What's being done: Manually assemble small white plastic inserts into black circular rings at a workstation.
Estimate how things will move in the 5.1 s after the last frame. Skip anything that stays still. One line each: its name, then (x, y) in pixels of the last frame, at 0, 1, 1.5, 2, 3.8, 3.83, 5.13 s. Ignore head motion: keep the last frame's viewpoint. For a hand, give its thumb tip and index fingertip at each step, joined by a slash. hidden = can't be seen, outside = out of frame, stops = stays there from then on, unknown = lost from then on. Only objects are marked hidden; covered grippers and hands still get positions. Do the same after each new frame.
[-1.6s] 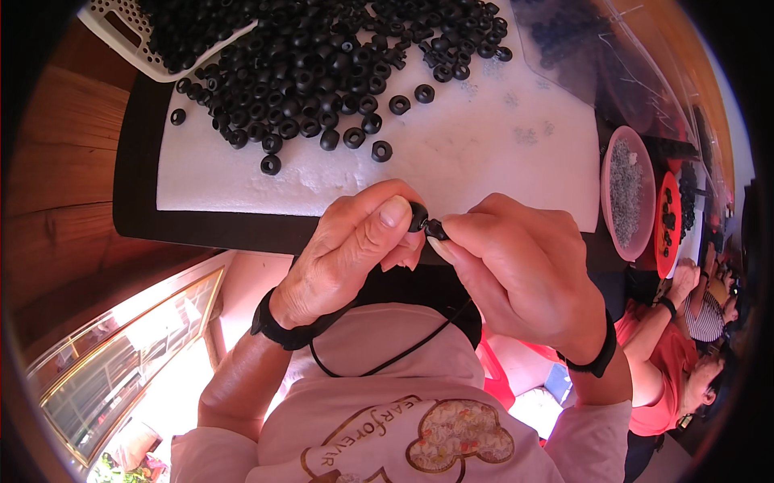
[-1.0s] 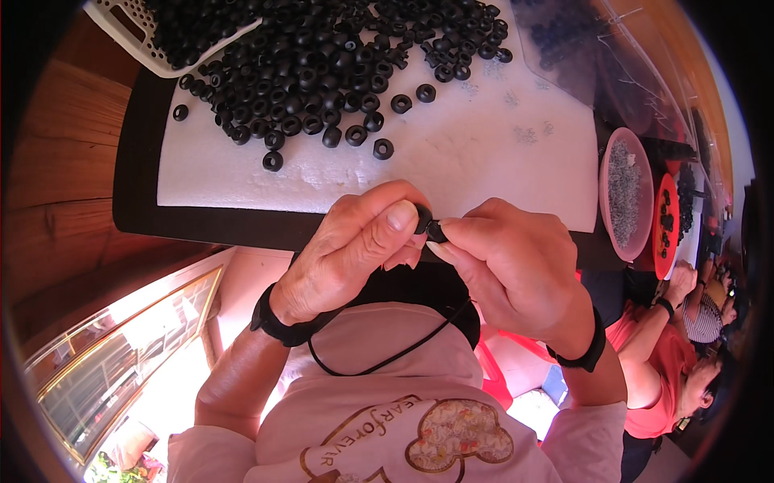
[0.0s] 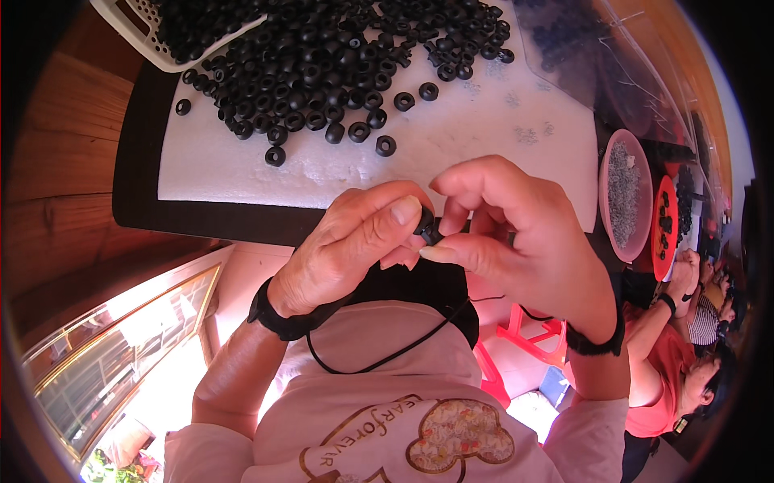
black plastic ring: (424, 223) (399, 208) (392, 205) (404, 209) (416, 192) (415, 193) (425, 215)
small black plastic insert: (433, 235) hidden hidden hidden (452, 185) (448, 187) (435, 224)
left hand: (415, 189)/(422, 231) (386, 174)/(392, 245) (381, 170)/(402, 232) (396, 171)/(406, 238) (404, 177)/(427, 201) (403, 176)/(426, 200) (416, 188)/(425, 231)
right hand: (444, 242)/(442, 202) (405, 213)/(403, 216) (397, 212)/(398, 212) (406, 223)/(398, 209) (461, 197)/(466, 210) (457, 199)/(461, 209) (444, 246)/(473, 244)

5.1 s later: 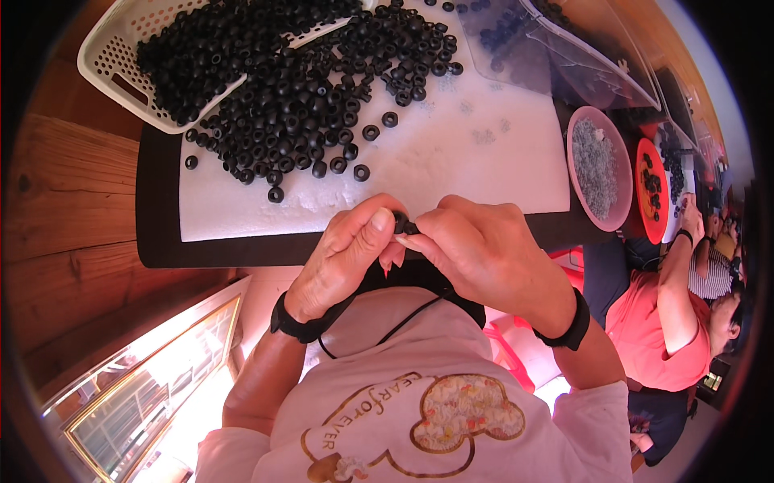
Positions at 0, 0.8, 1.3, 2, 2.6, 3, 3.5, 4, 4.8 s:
black plastic ring: (399, 222) (382, 221) (375, 220) (370, 213) (390, 214) (393, 221) (398, 215) (391, 222) (391, 219)
small black plastic insert: (411, 228) hidden hidden (401, 185) (387, 77) (392, 108) stops
left hand: (384, 204)/(404, 235) (361, 195)/(391, 243) (358, 198)/(374, 249) (353, 199)/(380, 230) (376, 202)/(393, 232) (379, 208)/(395, 241) (382, 201)/(399, 230) (376, 205)/(394, 232) (379, 203)/(396, 236)
right hand: (418, 245)/(440, 239) (385, 228)/(376, 218) (375, 228)/(370, 225) (413, 193)/(425, 184) (400, 88)/(403, 86) (405, 86)/(412, 92) (341, 238)/(354, 205) (437, 101)/(427, 99) (395, 88)/(392, 82)

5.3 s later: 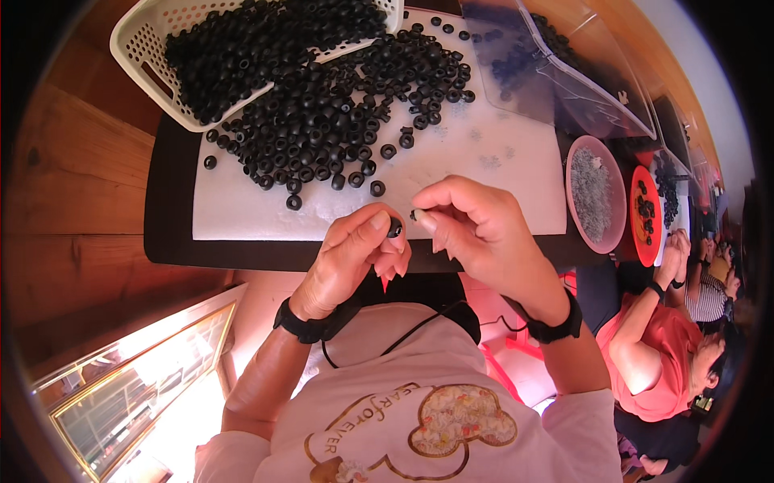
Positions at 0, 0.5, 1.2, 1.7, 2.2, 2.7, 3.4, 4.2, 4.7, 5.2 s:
black plastic ring: (394, 227) (393, 233) (402, 244) (404, 251) (400, 241) (399, 234) (395, 235) (401, 226) stops
small black plastic insert: (415, 215) (417, 240) (411, 250) (408, 257) hidden hidden hidden (428, 108) (404, 114) (404, 114)
left hand: (380, 210)/(401, 244) (380, 211)/(401, 246) (393, 226)/(406, 256) (395, 230)/(403, 265) (388, 213)/(388, 269) (385, 204)/(384, 264) (385, 209)/(400, 254) (394, 216)/(413, 237) stops
right hand: (430, 220)/(424, 210) (427, 249)/(431, 237) (416, 265)/(433, 254) (410, 265)/(418, 232) (400, 252)/(393, 236) (399, 238)/(392, 231) (403, 243)/(409, 232) (436, 119)/(437, 119) (430, 113)/(428, 116) (435, 129)/(431, 125)

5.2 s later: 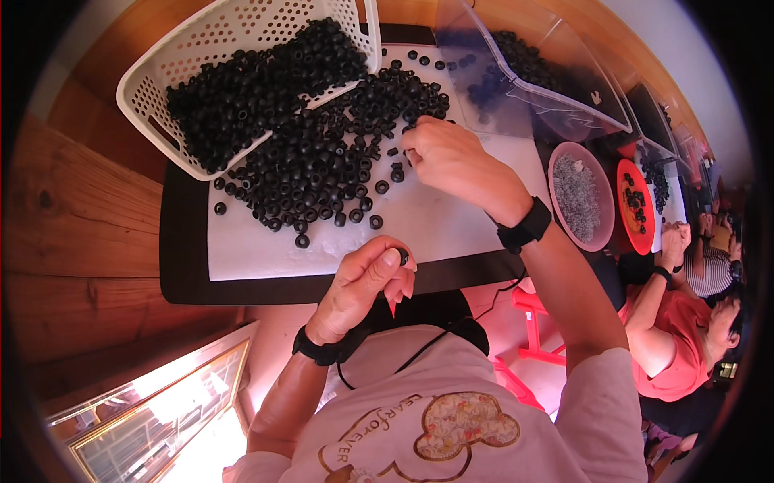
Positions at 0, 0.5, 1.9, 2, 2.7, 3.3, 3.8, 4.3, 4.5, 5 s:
black plastic ring: (402, 256) (402, 257) (391, 252) (391, 252) (395, 254) (402, 258) (401, 267) (390, 259) (388, 258) (391, 269)
left hand: (394, 248)/(410, 267) (394, 249)/(411, 266) (376, 237)/(400, 263) (375, 237)/(400, 262) (379, 241)/(404, 260) (390, 245)/(413, 262) (386, 246)/(409, 279) (372, 237)/(402, 280) (370, 235)/(402, 277) (371, 255)/(403, 280)
right hand: (423, 160)/(419, 157) (420, 166)/(417, 165) (430, 259)/(423, 255) (429, 260)/(422, 256) (421, 263)/(421, 256) (419, 273)/(428, 263) (411, 273)/(394, 262) (396, 262)/(381, 259) (391, 260)/(378, 259) (394, 281)/(387, 262)

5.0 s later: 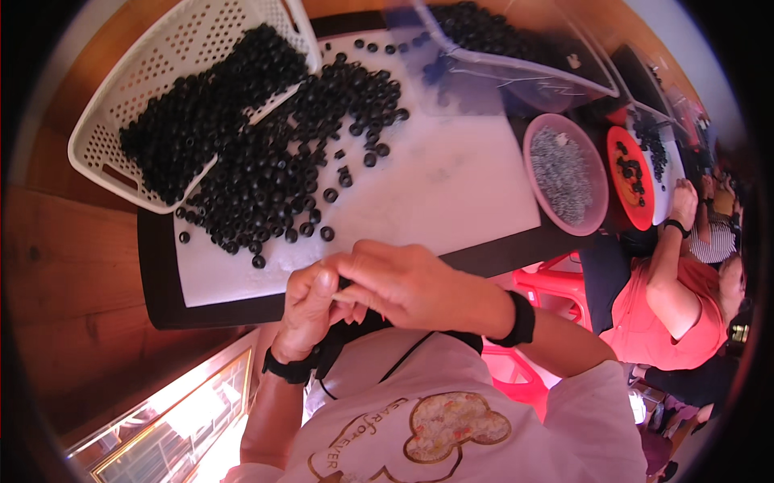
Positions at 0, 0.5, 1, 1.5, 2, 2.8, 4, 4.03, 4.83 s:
black plastic ring: (370, 159) (370, 159) (370, 159) (366, 156) (364, 230) (352, 275) (336, 246) (336, 246) (331, 238)
left hand: (318, 272)/(363, 290) (347, 263)/(364, 293) (346, 260)/(363, 287) (340, 255)/(362, 286) (331, 256)/(369, 263) (333, 266)/(363, 278) (307, 240)/(348, 252) (308, 240)/(349, 252) (309, 231)/(345, 248)
right hand: (346, 296)/(338, 276) (551, 30)/(543, 13) (457, 70)/(451, 44) (386, 161)/(375, 156) (373, 239)/(362, 228) (445, 154)/(441, 151) (360, 247)/(367, 240) (360, 245)/(364, 239) (357, 251)/(347, 233)

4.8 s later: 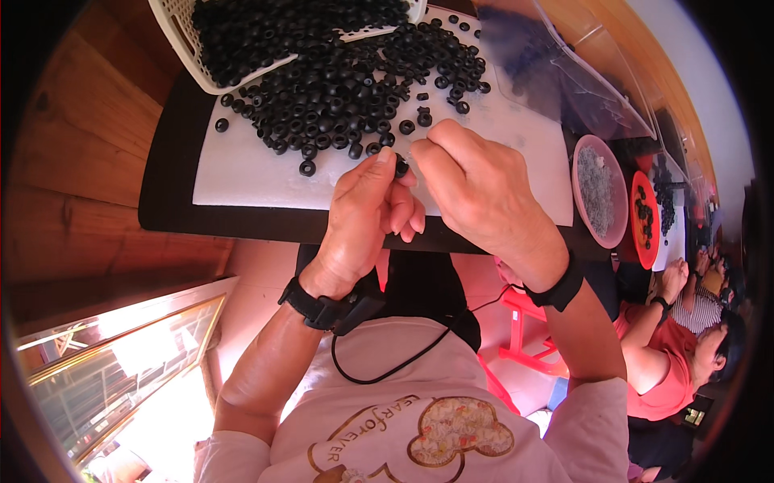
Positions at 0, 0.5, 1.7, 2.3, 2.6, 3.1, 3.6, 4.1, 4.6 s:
small black plastic insert: (423, 110) (423, 110) (423, 109) (446, 173) (432, 192) (439, 192) (433, 198) (432, 196) (435, 202)
black plastic ring: (400, 167) (401, 167) (411, 181) (413, 180) (419, 181) (414, 177) (417, 181) (420, 189) (420, 193)
small silvery spring: (405, 162) (406, 167) (415, 187) (416, 186) (416, 185) (416, 182) (418, 187) (422, 194) (423, 199)
left hand: (384, 148)/(411, 182) (386, 148)/(414, 182) (395, 161)/(420, 191) (391, 160)/(418, 188) (405, 163)/(420, 192) (397, 158)/(417, 190) (399, 159)/(419, 194) (399, 165)/(422, 194) (402, 167)/(424, 198)
right hand: (427, 186)/(432, 159) (427, 196)/(420, 160) (440, 115)/(438, 113) (454, 184)/(457, 178) (435, 201)/(441, 193) (446, 206)/(444, 191) (440, 209)/(444, 195) (436, 207)/(447, 198) (440, 213)/(453, 206)

